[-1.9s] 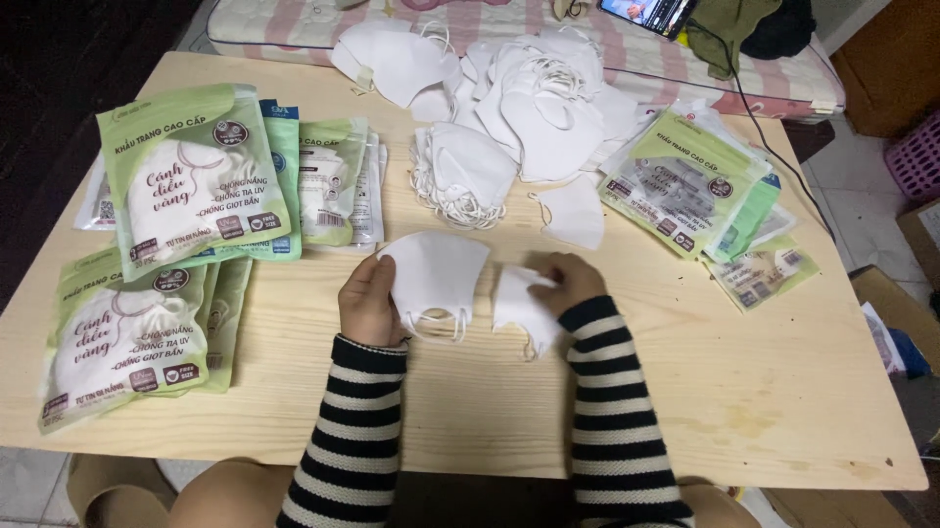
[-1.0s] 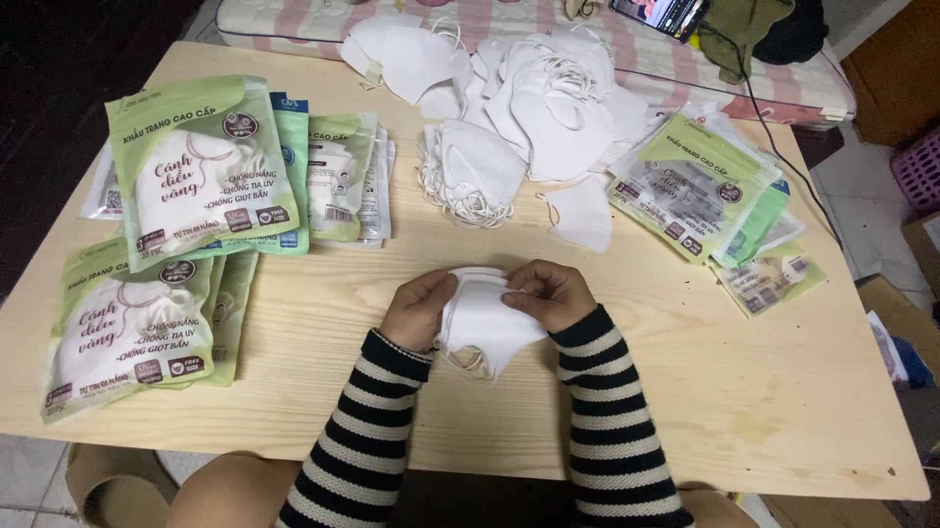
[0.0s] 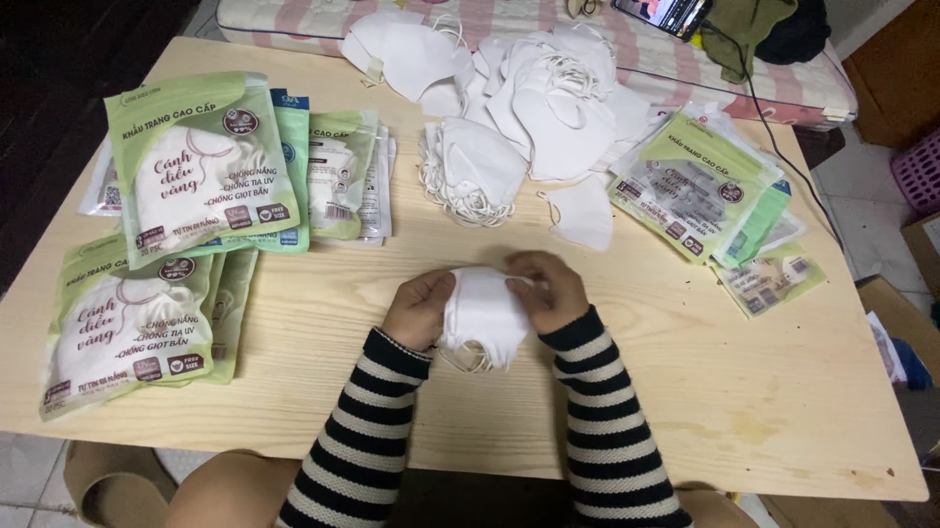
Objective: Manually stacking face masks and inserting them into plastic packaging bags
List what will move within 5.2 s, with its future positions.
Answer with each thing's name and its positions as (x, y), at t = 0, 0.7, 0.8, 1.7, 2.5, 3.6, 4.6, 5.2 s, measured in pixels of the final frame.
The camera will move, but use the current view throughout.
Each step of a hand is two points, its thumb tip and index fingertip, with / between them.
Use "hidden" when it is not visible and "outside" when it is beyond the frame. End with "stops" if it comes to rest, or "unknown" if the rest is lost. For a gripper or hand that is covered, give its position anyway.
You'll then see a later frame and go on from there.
stack of white face masks: (482, 315) (486, 311) (484, 306) (471, 284) (473, 310) (488, 310) stops
white face mask: (582, 213) (582, 213) (582, 213) (619, 209) (502, 318) hidden hidden hidden
small stack of white face masks: (477, 169) (477, 169) (477, 169) (477, 169) (477, 169) (539, 172) (564, 250) (569, 272)
left hand: (453, 274)/(467, 279) (463, 277)/(470, 267) (455, 274)/(462, 262) (434, 262)/(444, 248) (468, 273)/(483, 257) (472, 280)/(473, 262) (460, 279)/(460, 261) (456, 277)/(456, 261)
right hand: (508, 275)/(511, 264) (539, 245)/(538, 235) (587, 233)/(592, 226) (633, 245)/(623, 228) (511, 295)/(506, 259) (545, 177)/(584, 141) (557, 234)/(578, 192) (579, 258)/(600, 225)

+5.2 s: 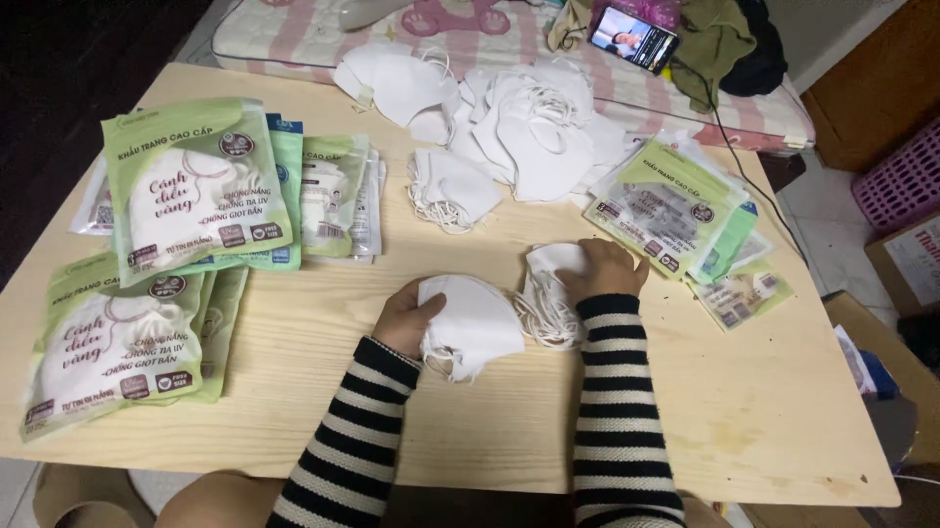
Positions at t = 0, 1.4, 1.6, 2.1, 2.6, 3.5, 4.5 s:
stack of white face masks: (470, 323) (458, 316) (464, 319) (472, 342) (471, 331) stops
small stack of white face masks: (554, 289) (579, 288) (579, 288) (579, 288) (579, 288) (556, 292) (555, 293)
left hand: (444, 294)/(444, 279) (441, 286)/(443, 271) (431, 283)/(445, 276) (443, 292)/(460, 288) (441, 293)/(449, 274) (449, 307)/(464, 297) (452, 291)/(458, 293)
right hand: (562, 276)/(582, 244) (469, 290)/(479, 271) (478, 285)/(486, 275) (479, 298)/(476, 290) (541, 256)/(542, 252) (598, 254)/(601, 251) (584, 255)/(584, 249)

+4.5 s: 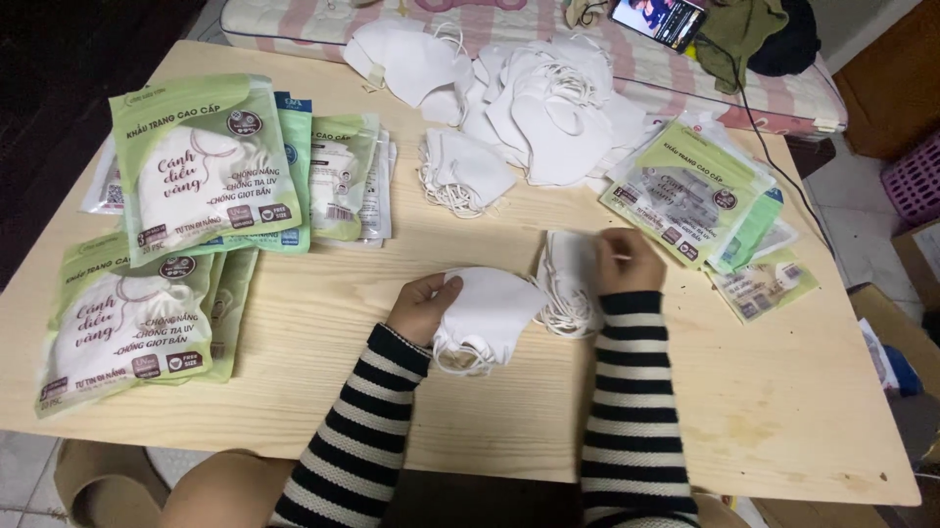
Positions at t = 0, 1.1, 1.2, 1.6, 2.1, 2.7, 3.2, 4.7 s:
small stack of white face masks: (568, 280) (600, 268) (600, 268) (600, 268) (600, 268) (570, 280) (570, 279) (605, 270)
white face mask: hidden (554, 273) (535, 291) (497, 303) hidden hidden hidden hidden
left hand: (463, 277)/(469, 279) (457, 274)/(465, 282) (458, 273)/(469, 283) (457, 268)/(473, 282) (464, 276)/(476, 283) (465, 277)/(473, 280) (462, 277)/(468, 280) (451, 273)/(452, 261)
right hand: (600, 241)/(601, 234) (580, 250)/(589, 238) (550, 259)/(557, 246) (513, 273)/(518, 265) (517, 265)/(518, 257) (573, 266)/(603, 241) (575, 265)/(612, 236) (506, 277)/(517, 261)

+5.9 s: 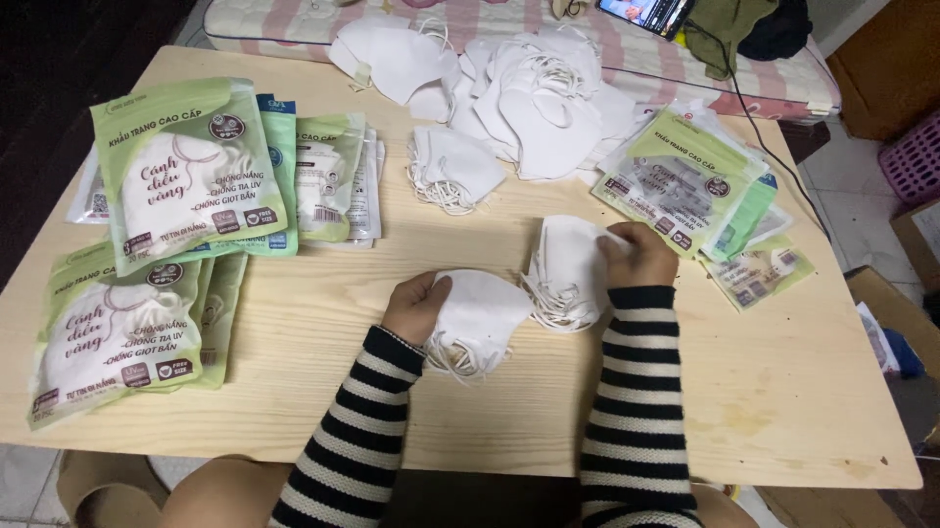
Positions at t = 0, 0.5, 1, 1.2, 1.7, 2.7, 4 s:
small stack of white face masks: (558, 298) (558, 298) (558, 298) (558, 298) (558, 298) (560, 275) (585, 278)
white face mask: (570, 264) (514, 288) (482, 297) hidden hidden hidden hidden
left hand: (447, 277)/(457, 276) (444, 275)/(457, 274) (430, 268)/(447, 270) (430, 269)/(444, 269) (437, 270)/(449, 264) (447, 274)/(454, 269) (432, 264)/(452, 267)
right hand: (601, 241)/(610, 230) (536, 254)/(548, 240) (503, 264)/(513, 256) (501, 266)/(510, 257) (523, 250)/(535, 241) (568, 264)/(594, 235) (479, 294)/(480, 293)

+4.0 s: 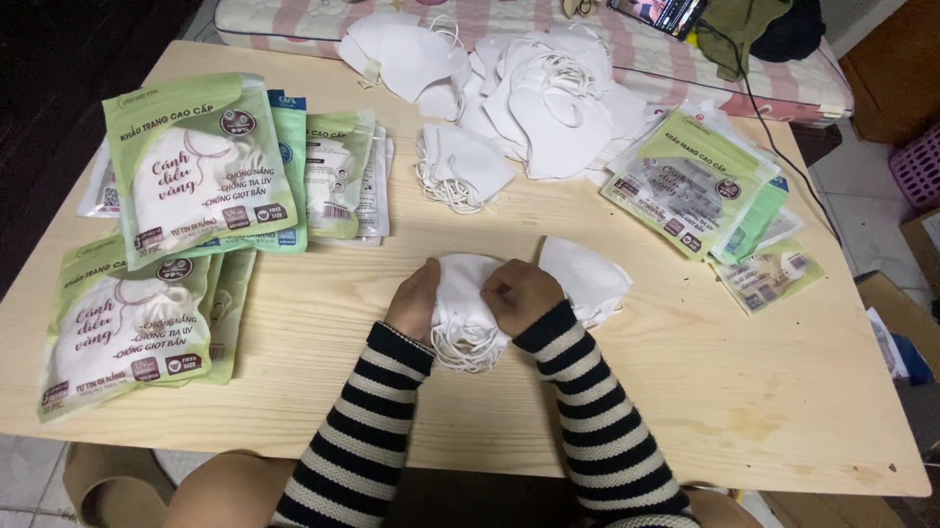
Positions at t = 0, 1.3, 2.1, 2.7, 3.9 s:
stack of white face masks: (466, 308) (465, 318) (470, 310) (468, 310) (471, 326)
left hand: (439, 261)/(458, 264) (451, 270)/(457, 267) (445, 261)/(463, 269) (434, 264)/(453, 271) (457, 272)/(478, 283)
right hand: (486, 292)/(486, 291) (522, 280)/(519, 269) (496, 288)/(494, 284) (493, 279)/(486, 274) (476, 278)/(475, 285)

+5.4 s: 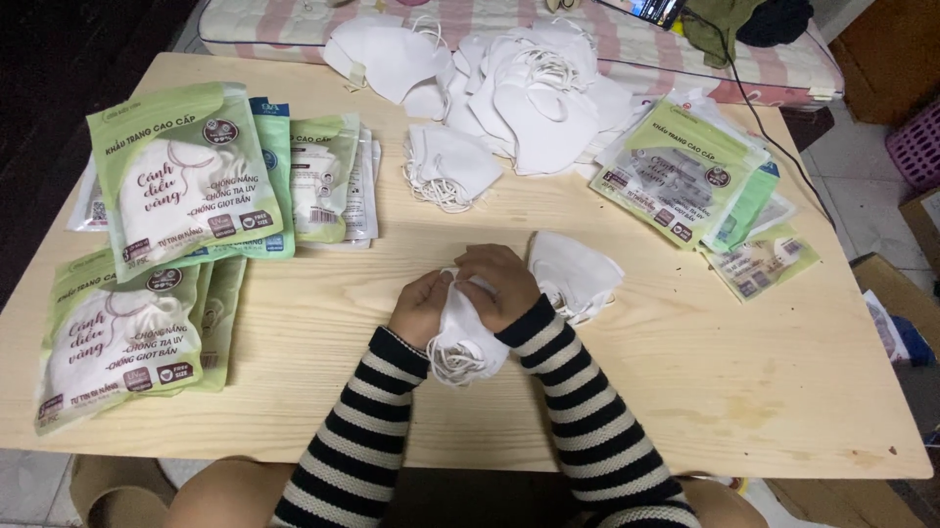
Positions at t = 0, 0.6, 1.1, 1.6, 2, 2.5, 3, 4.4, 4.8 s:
stack of white face masks: (464, 329) (478, 319) (473, 317) (478, 315) (481, 325) (479, 318) (468, 313) (468, 322) (474, 315)
small stack of white face masks: (577, 273) (577, 273) (577, 273) (556, 275) (555, 275) (566, 279) stops
white face mask: hidden hidden hidden hidden hidden (556, 255) (478, 297) hidden hidden
white face mask: hidden hidden hidden hidden hidden hidden hidden (504, 295) (483, 303)
left hand: (445, 273)/(460, 289) (448, 269)/(467, 275) (455, 275)/(467, 270) (448, 280)/(450, 244) (459, 288)/(472, 275) (451, 282)/(467, 273) (436, 253)/(460, 264) (444, 271)/(457, 274) (445, 269)/(464, 279)
right hand: (457, 279)/(458, 278) (491, 274)/(486, 258) (478, 280)/(482, 258) (560, 268)/(585, 239) (560, 268)/(584, 247) (571, 248)/(586, 243) (480, 301)/(484, 257) (510, 279)/(513, 262) (481, 283)/(486, 275)

